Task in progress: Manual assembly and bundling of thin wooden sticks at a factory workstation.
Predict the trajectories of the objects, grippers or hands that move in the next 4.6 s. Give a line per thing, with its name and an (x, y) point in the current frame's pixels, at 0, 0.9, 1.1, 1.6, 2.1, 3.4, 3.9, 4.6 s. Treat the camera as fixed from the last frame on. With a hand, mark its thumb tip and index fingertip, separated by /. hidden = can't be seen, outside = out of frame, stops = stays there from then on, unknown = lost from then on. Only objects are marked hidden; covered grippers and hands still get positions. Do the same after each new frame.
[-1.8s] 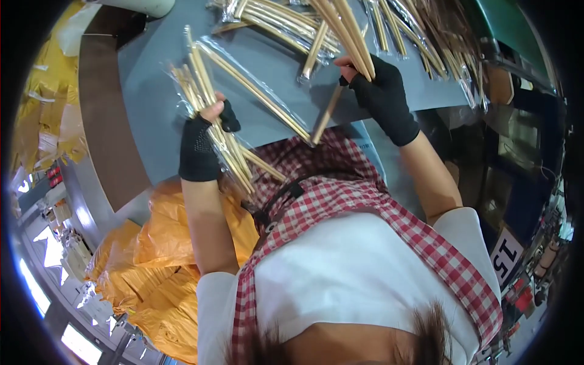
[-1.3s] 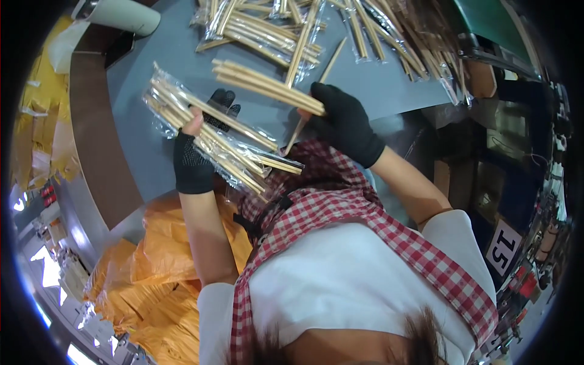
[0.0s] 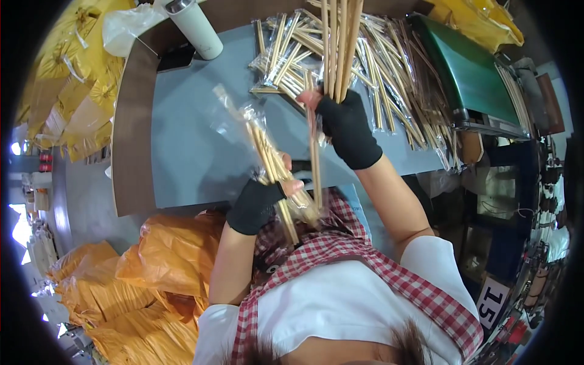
bundle of wrapped chopsticks: (274, 172) (253, 163) (257, 170) (229, 175) (189, 183) (210, 200) (218, 188) (225, 194)
bundle of bare chopsticks: (339, 47) (286, 99) (309, 47) (355, 31) (286, 134) (324, 90) (483, 71) (482, 80)
wrapped chopstick pair: (314, 151) (271, 130) (280, 137) (287, 123) hidden hidden hidden hidden
left hand: (297, 183)/(288, 168) (270, 163)/(266, 149) (274, 174)/(270, 162) (248, 178)/(245, 171) (201, 181)/(199, 180) (215, 185)/(214, 186) (218, 170)/(215, 176) (219, 164)/(220, 172)
right hand: (308, 96)/(305, 101) (273, 145)/(275, 145) (290, 95)/(290, 100) (336, 66)/(333, 69) (330, 112)/(322, 103) (315, 79)/(298, 80) (482, 82)/(490, 90) (424, 68)/(425, 59)

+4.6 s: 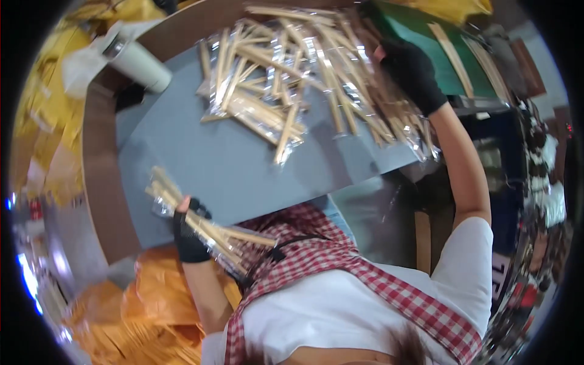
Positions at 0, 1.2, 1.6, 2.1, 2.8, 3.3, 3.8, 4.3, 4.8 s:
bundle of wrapped chopsticks: (199, 224) (221, 196) (208, 207) (181, 226) (145, 256) (165, 223) (182, 211) (224, 195) (174, 208)
wrapped chopstick pair: (288, 130) (245, 179) (234, 175) (218, 197) (170, 217) (157, 181) hidden hidden hidden
stack of wrapped chopsticks: (263, 117) (243, 149) (237, 130) (249, 141) stops
wrapped chopstick pair: hidden hidden (227, 100) (238, 106) (221, 114) (195, 170) (190, 199) hidden hidden
left hand: (187, 197)/(190, 205) (230, 184)/(231, 172) (221, 204)/(224, 191) (202, 238)/(202, 219) (169, 273)/(166, 246) (160, 209)/(163, 186) (170, 199)/(178, 189) (235, 199)/(231, 195) (167, 188)/(176, 180)
right hand: (385, 59)/(385, 48) (249, 172)/(238, 148) (264, 129)/(266, 81) (280, 110)/(271, 83) (252, 104)/(247, 96) (190, 174)/(195, 189) (201, 214)/(206, 212) (228, 167)/(231, 172) (230, 218)/(237, 228)

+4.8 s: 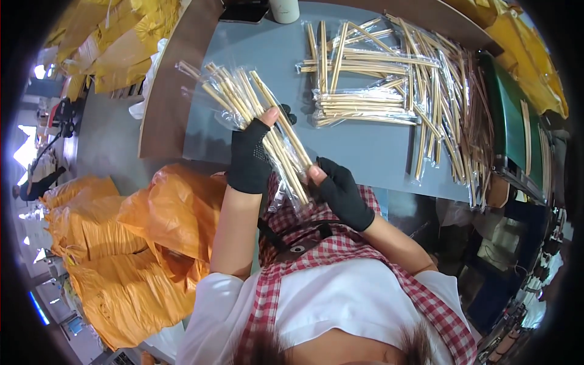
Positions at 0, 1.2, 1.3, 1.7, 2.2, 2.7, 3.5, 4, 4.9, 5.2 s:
bundle of wrapped chopsticks: (260, 132) (312, 155) (299, 157) (250, 159) (263, 156) (241, 137) (232, 121) (277, 161) (258, 163) (284, 156)
wrapped chopstick pair: (323, 57) (323, 57) (323, 57) (323, 57) (323, 57) (301, 52) (290, 124) (347, 110) hidden hidden
left hand: (268, 109)/(277, 107) (327, 165)/(320, 136) (309, 171)/(308, 158) (243, 140)/(246, 143) (266, 147)/(265, 135) (248, 121)/(248, 113) (237, 91)/(241, 86) (282, 145)/(282, 142) (249, 134)/(249, 136) (275, 120)/(282, 125)
right hand: (316, 169)/(311, 183) (405, 13)/(405, 22) (485, 14)/(484, 17) (520, 110)/(521, 105) (361, 86)/(361, 76) (338, 102)/(344, 108) (343, 167)/(349, 168) (383, 90)/(373, 89) (545, 107)/(545, 109) (523, 110)/(524, 108)

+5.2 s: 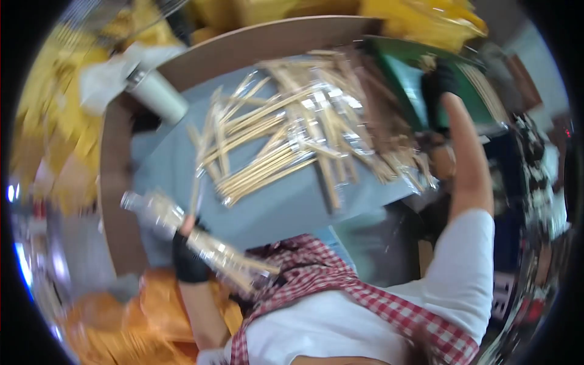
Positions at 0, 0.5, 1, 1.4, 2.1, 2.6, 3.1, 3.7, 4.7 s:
bundle of wrapped chopsticks: (205, 245) (221, 240) (153, 194) stops
wrapped chopstick pair: (202, 144) (202, 144) (202, 144) (204, 145) (183, 174) (195, 181) (189, 185) (151, 224) (184, 224)
left hand: (190, 217)/(199, 216) (213, 216)/(220, 214) (155, 182)/(131, 174) (147, 186)/(133, 172) (141, 163)/(160, 150) (186, 175)/(202, 177) (189, 183)/(201, 188) (129, 218)/(139, 216) (193, 230)/(199, 222)
right hand: (433, 64)/(434, 60) (221, 161)/(225, 163) (210, 192)/(205, 180) (227, 179)/(233, 168) (237, 204)/(240, 197) (224, 186)/(229, 166) outside (227, 185)/(215, 177) (220, 183)/(199, 162)

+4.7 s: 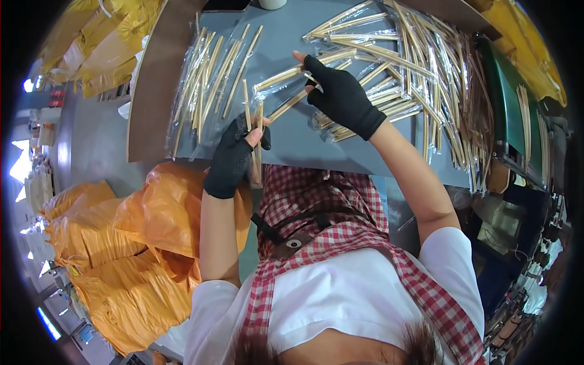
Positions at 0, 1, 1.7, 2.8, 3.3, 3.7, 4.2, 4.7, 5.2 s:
wrapped chopstick pair: (248, 119) (259, 131) (264, 164) (204, 155) hidden hidden hidden hidden hidden
wrapped chopstick pair: (306, 71) (334, 72) (320, 81) (234, 68) hidden hidden hidden hidden hidden
bare chopstick pair: hidden hidden hidden (426, 59) (365, 99) (337, 125) (225, 145) (214, 141) (171, 67)
wrapped chopstick pair: hidden hidden hidden (308, 92) (308, 92) (308, 92) (308, 92) (247, 71) (205, 89)
left hand: (259, 130)/(268, 123) (259, 123)/(281, 104) (268, 130)/(275, 136) (207, 116)/(211, 126) (353, 109)/(349, 100) (318, 115)/(335, 127) (225, 134)/(240, 141) (223, 124)/(237, 125) (193, 80)/(191, 77)
right hand: (310, 88)/(298, 56) (334, 68)/(338, 60) (360, 35)/(345, 47) (467, 31)/(456, 26) (392, 45)/(372, 54) (318, 203)/(321, 181) (290, 158)/(279, 145) (299, 88)/(293, 76) (315, 67)/(309, 57)

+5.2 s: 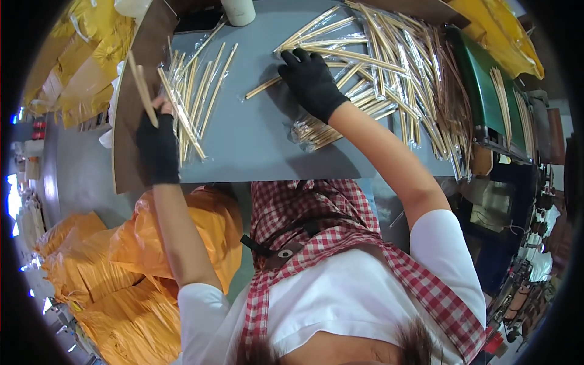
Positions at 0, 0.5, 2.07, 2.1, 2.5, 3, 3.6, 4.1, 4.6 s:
bare chopstick pair: (146, 96) (182, 84) (197, 107) (189, 102) (226, 130) (208, 98) (198, 80) (193, 81) (216, 84)
wrapped chopstick pair: (278, 80) (242, 109) (204, 145) (198, 140) hidden hidden hidden hidden hidden
wrapped chopstick pair: hidden hidden hidden hidden hidden (265, 51) (256, 128) (243, 143) (254, 137)
wrapped chopstick pair: hidden hidden hidden hidden hidden (271, 27) (279, 115) (279, 93) (309, 75)
left hand: (169, 107)/(166, 103) (211, 73)/(217, 69) (220, 119)/(216, 125) (200, 109)/(196, 112) (240, 130)/(249, 140) (240, 91)/(236, 80) (216, 63)/(226, 61) (221, 66)/(224, 77) (253, 79)/(252, 95)
right hand: (286, 80)/(279, 70) (238, 108)/(236, 109) (423, 23)/(405, 23) (419, 24)/(401, 26) (315, 54)/(310, 47) (310, 30)/(303, 21) (273, 103)/(263, 118) (295, 107)/(289, 123) (320, 93)/(311, 108)

